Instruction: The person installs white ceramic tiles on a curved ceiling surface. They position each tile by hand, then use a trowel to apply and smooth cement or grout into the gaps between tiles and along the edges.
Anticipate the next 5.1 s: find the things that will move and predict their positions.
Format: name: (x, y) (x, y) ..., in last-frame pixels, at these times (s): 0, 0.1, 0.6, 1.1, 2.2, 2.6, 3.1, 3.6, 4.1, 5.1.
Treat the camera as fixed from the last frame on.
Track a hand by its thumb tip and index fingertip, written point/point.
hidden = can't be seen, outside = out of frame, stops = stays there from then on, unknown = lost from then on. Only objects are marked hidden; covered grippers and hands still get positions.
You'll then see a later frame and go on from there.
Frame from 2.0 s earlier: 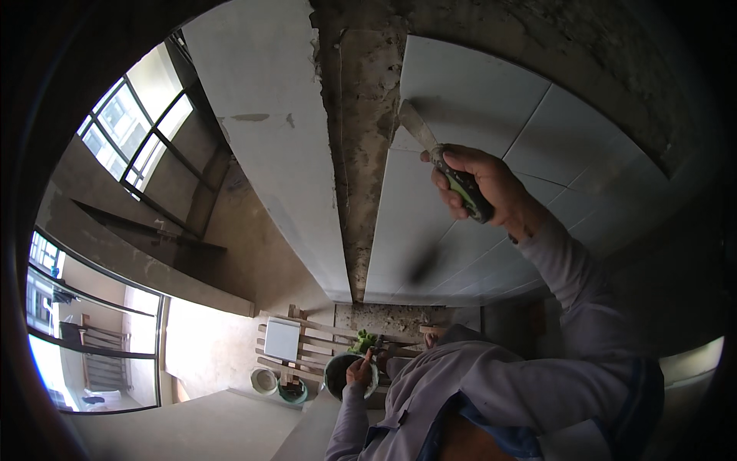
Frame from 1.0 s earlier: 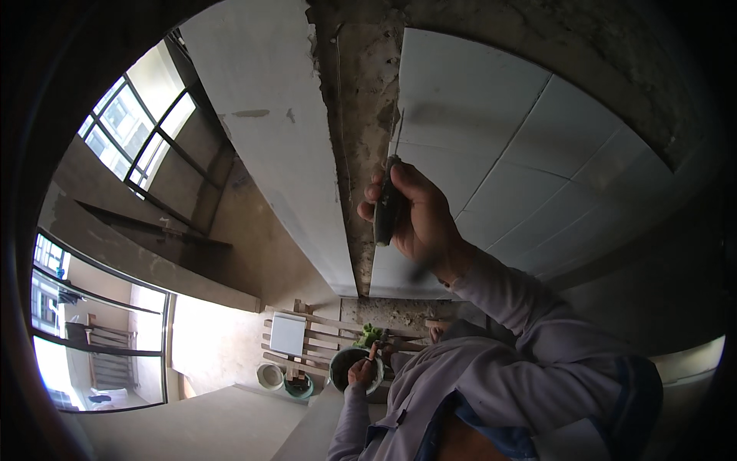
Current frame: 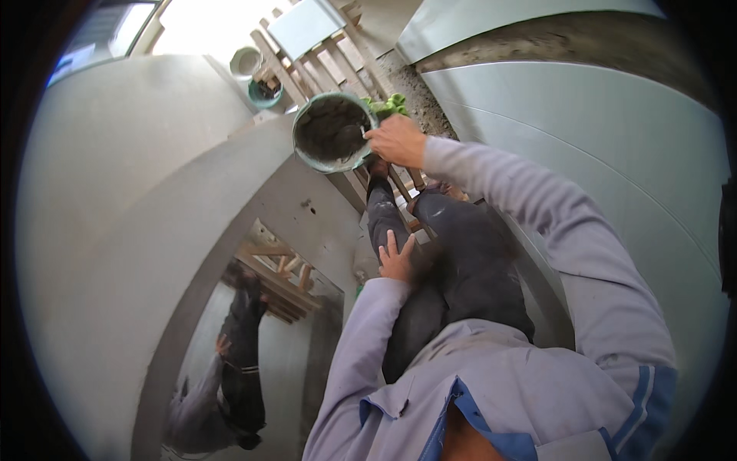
putty knife with green and black handle: (367, 134) (349, 151) (341, 155) (347, 144) hidden hidden hidden hidden hidden hidden
left hand: (428, 265)/(410, 236) (431, 257)/(416, 236) (435, 257)/(424, 240) (425, 257)/(417, 241) (412, 175)/(408, 156) (410, 163)/(400, 150) (396, 148)/(388, 139) (374, 141)/(373, 134) (370, 133)/(370, 130) (359, 134)/(361, 129)
right hand: (380, 148)/(386, 148) (357, 143)/(364, 141) (341, 150)/(347, 149) (359, 136)/(349, 142) unknown

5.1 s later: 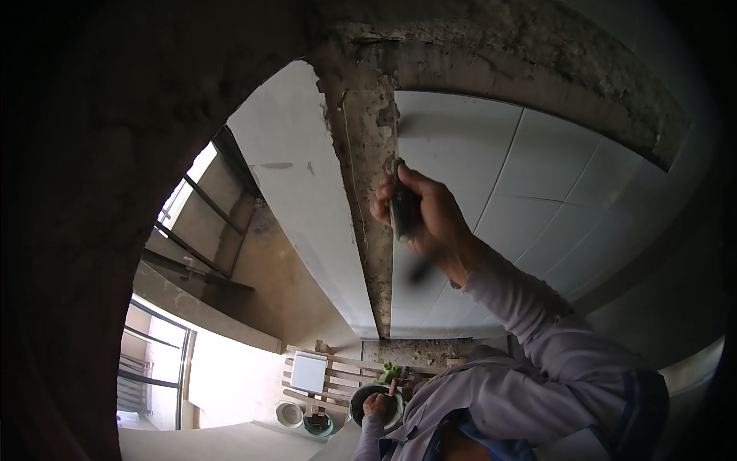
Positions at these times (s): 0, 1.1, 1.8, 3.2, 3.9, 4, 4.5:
putty knife with green and black handle: (398, 184) (409, 216) (392, 202) (393, 241) (400, 261) (395, 282) (386, 384)
left hand: (380, 395)/(380, 392) (375, 394)/(376, 392) (374, 405)/(375, 404) (385, 402)/(384, 399) (395, 404)/(393, 403) (411, 411)/(404, 408) (479, 411)/(450, 411)
right hand: (401, 166)/(394, 179) (408, 195)/(401, 204) (399, 181)/(389, 193) (393, 221)/(386, 231) (402, 255)/(391, 255) (402, 290)/(395, 291) (399, 381)/(401, 379)

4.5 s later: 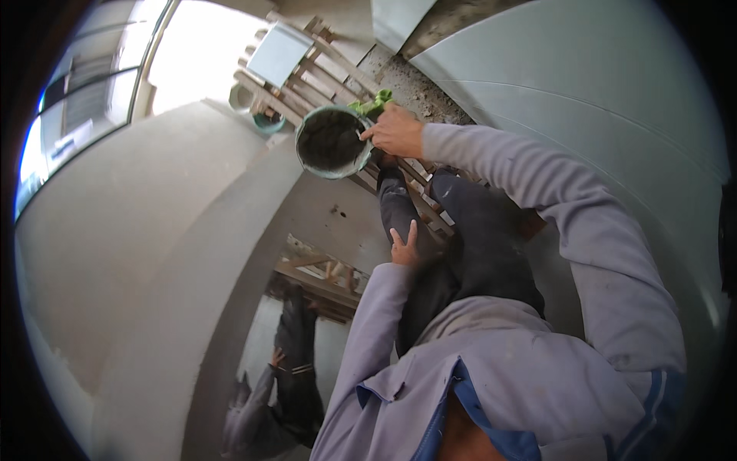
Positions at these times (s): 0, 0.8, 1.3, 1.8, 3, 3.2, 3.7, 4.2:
putty knife with green and black handle: (363, 135) (353, 152) (348, 158) (389, 161) hidden hidden hidden hidden
left hand: (439, 257)/(411, 223) (444, 237)/(428, 221) (440, 237)/(425, 223) (414, 215)/(391, 203) unknown
right hand: (385, 143)/(389, 141) (340, 152)/(345, 148) (351, 144)/(348, 146) (428, 175)/(399, 151) unknown

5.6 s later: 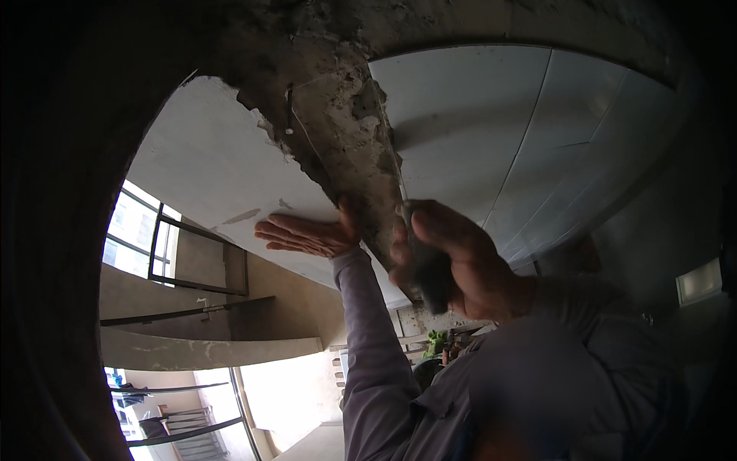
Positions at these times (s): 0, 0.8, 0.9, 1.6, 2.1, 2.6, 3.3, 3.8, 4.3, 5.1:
putty knife with green and black handle: (415, 225) (404, 206) (407, 206) (410, 177) (428, 170) (418, 188) (491, 255) (465, 260) (456, 221) (533, 219)
right hand: (420, 212)/(399, 215) (415, 199)/(393, 206) (417, 198)/(394, 205) (428, 154)/(385, 169) (436, 146)/(399, 169) (425, 178)/(398, 184) (494, 258)/(485, 258) (469, 257)/(460, 266) (470, 213)/(437, 222) (548, 225)/(529, 243)

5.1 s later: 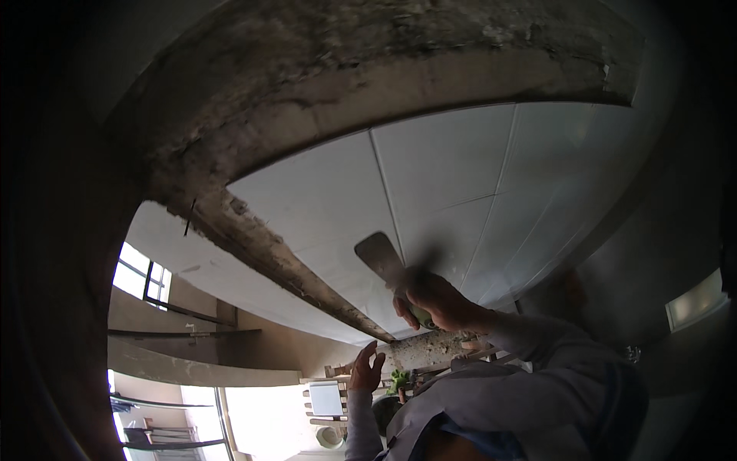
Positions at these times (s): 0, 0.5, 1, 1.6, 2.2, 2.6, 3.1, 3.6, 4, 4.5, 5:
putty knife with green and black handle: (400, 280) (442, 323) (470, 323) (445, 340) (440, 327) (439, 327) (649, 207) (661, 116) (666, 119) (566, 249) (429, 337)
nail with thin white string: (190, 216) (190, 216) (190, 216) hidden hidden (209, 233) hidden hidden hidden (474, 335) (404, 352)
left hand: (383, 356)/(374, 345) (422, 379)/(415, 372) (320, 309)/(318, 311) (197, 206)/(193, 199) (173, 210)/(169, 196) (213, 244)/(214, 248) (324, 331)/(323, 322) (359, 349)/(358, 354) (380, 331)/(380, 338) (465, 328)/(462, 325) (406, 356)/(407, 354)
right hand: (410, 286)/(400, 301) (454, 339)/(449, 323) (477, 337)/(468, 324) (453, 344)/(446, 329) (448, 342)/(446, 331) (447, 344)/(448, 333) (638, 196)/(633, 204) (653, 115)/(654, 116) (657, 118)/(660, 119) (547, 249)/(549, 253) (415, 347)/(418, 347)

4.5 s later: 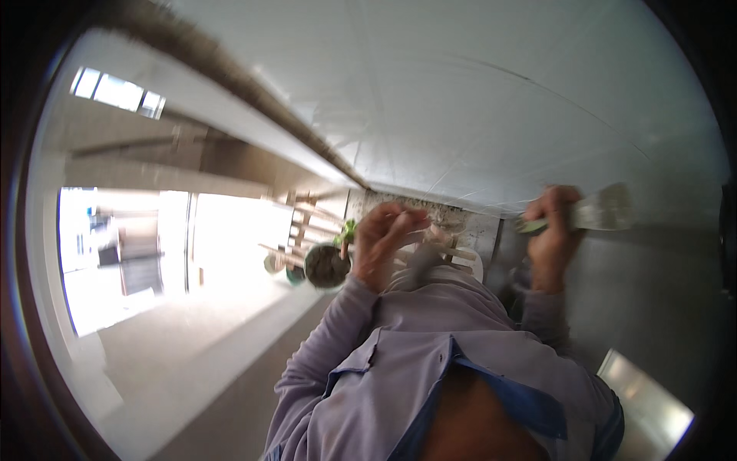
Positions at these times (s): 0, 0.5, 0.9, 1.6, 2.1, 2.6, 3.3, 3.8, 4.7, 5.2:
putty knife with green and black handle: (576, 216) (372, 204) (393, 217) (394, 236) (387, 239) (334, 258) (339, 278) (331, 268) (502, 61) outside
nail with thin white string: (412, 230) (342, 207) (258, 197) (305, 259) (283, 233) hidden hidden hidden hidden hidden
left hand: (404, 217)/(405, 212) (341, 213)/(344, 210) (260, 200)/(264, 198) (307, 267)/(307, 267) (285, 233)/(281, 232) (347, 276)/(344, 274) (385, 291)/(382, 290) (378, 294)/(377, 291) (368, 76)/(326, 37) (370, 52)/(286, 15)
right hand: (554, 196)/(554, 202) (353, 207)/(357, 209) (382, 222)/(386, 227) (388, 243)/(392, 247) (382, 245)/(385, 245) (343, 256)/(340, 256) (341, 275)/(338, 277) (334, 262)/(330, 268) (523, 113)/(495, 55) (375, 1)/outside

